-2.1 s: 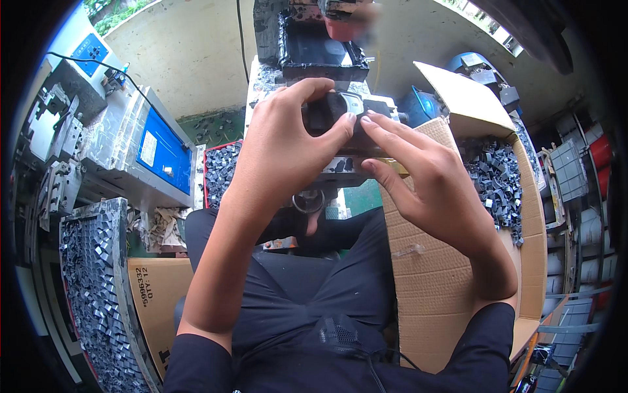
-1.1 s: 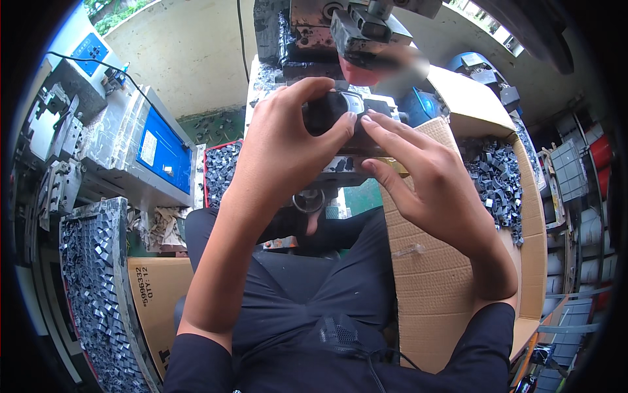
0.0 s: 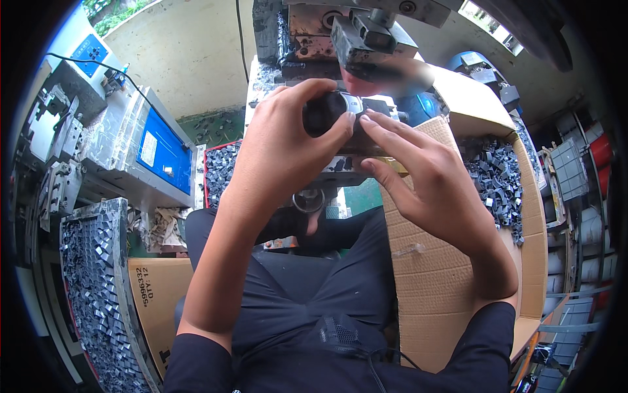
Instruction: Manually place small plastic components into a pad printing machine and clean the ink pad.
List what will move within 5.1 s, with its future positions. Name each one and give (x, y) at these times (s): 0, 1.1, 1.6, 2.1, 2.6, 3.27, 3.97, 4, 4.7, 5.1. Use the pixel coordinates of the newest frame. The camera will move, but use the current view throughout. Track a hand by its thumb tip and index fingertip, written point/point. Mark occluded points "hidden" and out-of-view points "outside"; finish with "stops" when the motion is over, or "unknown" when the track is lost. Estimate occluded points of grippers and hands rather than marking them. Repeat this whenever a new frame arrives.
grey plastic button cap with lock icon: (353, 105) (346, 96) (336, 206) (333, 256) (334, 269) (325, 302) (331, 309) (331, 309) (332, 305) (233, 254)
left hand: (348, 119)/(326, 90) (345, 113)/(334, 81) (325, 221)/(342, 177) (319, 267)/(343, 231) (320, 279)/(343, 247) (311, 324)/(331, 279) (327, 343)/(322, 306) (326, 341)/(319, 305) (326, 334)/(313, 299) (240, 273)/(219, 236)
right hand: (373, 166)/(368, 121) (373, 163)/(368, 122) (353, 213)/(371, 196) (344, 269)/(364, 245) (344, 288)/(366, 260) (339, 304)/(351, 283) (342, 300)/(350, 279) (341, 298)/(350, 278) (339, 294)/(347, 272) (348, 276)/(364, 252)

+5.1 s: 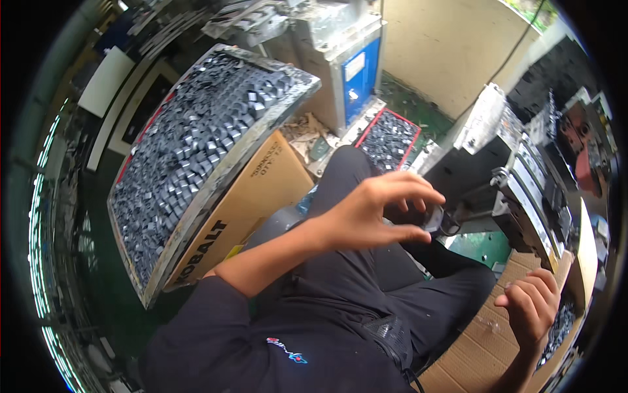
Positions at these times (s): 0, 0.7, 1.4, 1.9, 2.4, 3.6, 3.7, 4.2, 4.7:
grey plastic button cap with lock icon: (433, 218) (215, 112) (213, 124) hidden hidden hidden hidden hidden hidden
grey plastic button cap: hidden hidden hidden hidden hidden hidden hidden (588, 303) (574, 197)
left hand: (418, 236)/(438, 197) (219, 111)/(211, 106) (217, 125)/(214, 122) (211, 113)/(213, 119) (212, 113)/(212, 120) (273, 80)/(269, 83) (318, 80)/(313, 81) (524, 151)/(526, 144) (552, 161)/(555, 153)
right hand: (488, 301)/(509, 293) (510, 292)/(528, 290) (562, 296)/(563, 295) (558, 308)/(558, 303) (529, 294)/(533, 285) (534, 283)/(539, 276) (539, 288)/(544, 281) (576, 310)/(585, 291) (563, 217)/(575, 195)

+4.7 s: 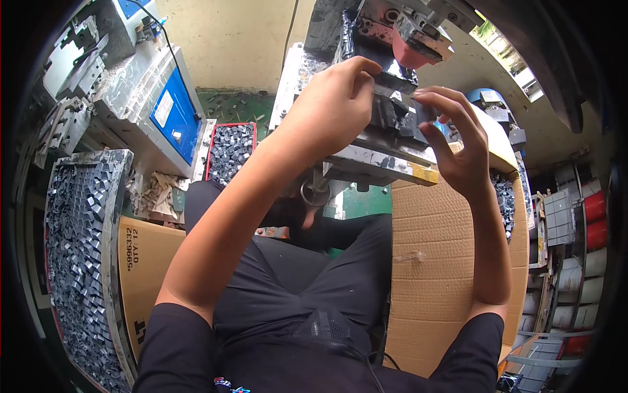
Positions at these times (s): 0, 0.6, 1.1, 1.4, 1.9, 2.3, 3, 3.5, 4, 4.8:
grey plastic button cap: (419, 99) (404, 105) (397, 107) stops
left hand: (369, 81)/(374, 69) (379, 92)/(380, 80) (390, 112)/(388, 90) (392, 120)/(385, 94) (389, 124)/(377, 93) (391, 124)/(376, 92) (391, 119)/(375, 85) (390, 124)/(371, 77) stops
right hand: (417, 126)/(419, 96) (407, 121)/(409, 104) (403, 123)/(403, 106) (413, 134)/(408, 109) (414, 142)/(415, 123) (413, 143)/(415, 123) (411, 142)/(411, 129) stops

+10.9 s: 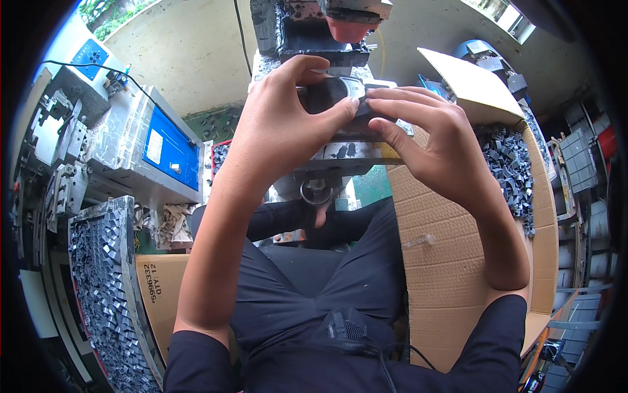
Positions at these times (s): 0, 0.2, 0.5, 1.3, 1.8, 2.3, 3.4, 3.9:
grey plastic button cap: (353, 87) (353, 88) (354, 88) (355, 96) (351, 90) (304, 182) (186, 225) (102, 265)
left hand: (347, 105)/(321, 65) (346, 105)/(321, 64) (347, 105)/(322, 65) (348, 104)/(323, 74) (350, 106)/(333, 77) (298, 203)/(293, 143) (193, 243)/(177, 209) (109, 264)/(101, 262)

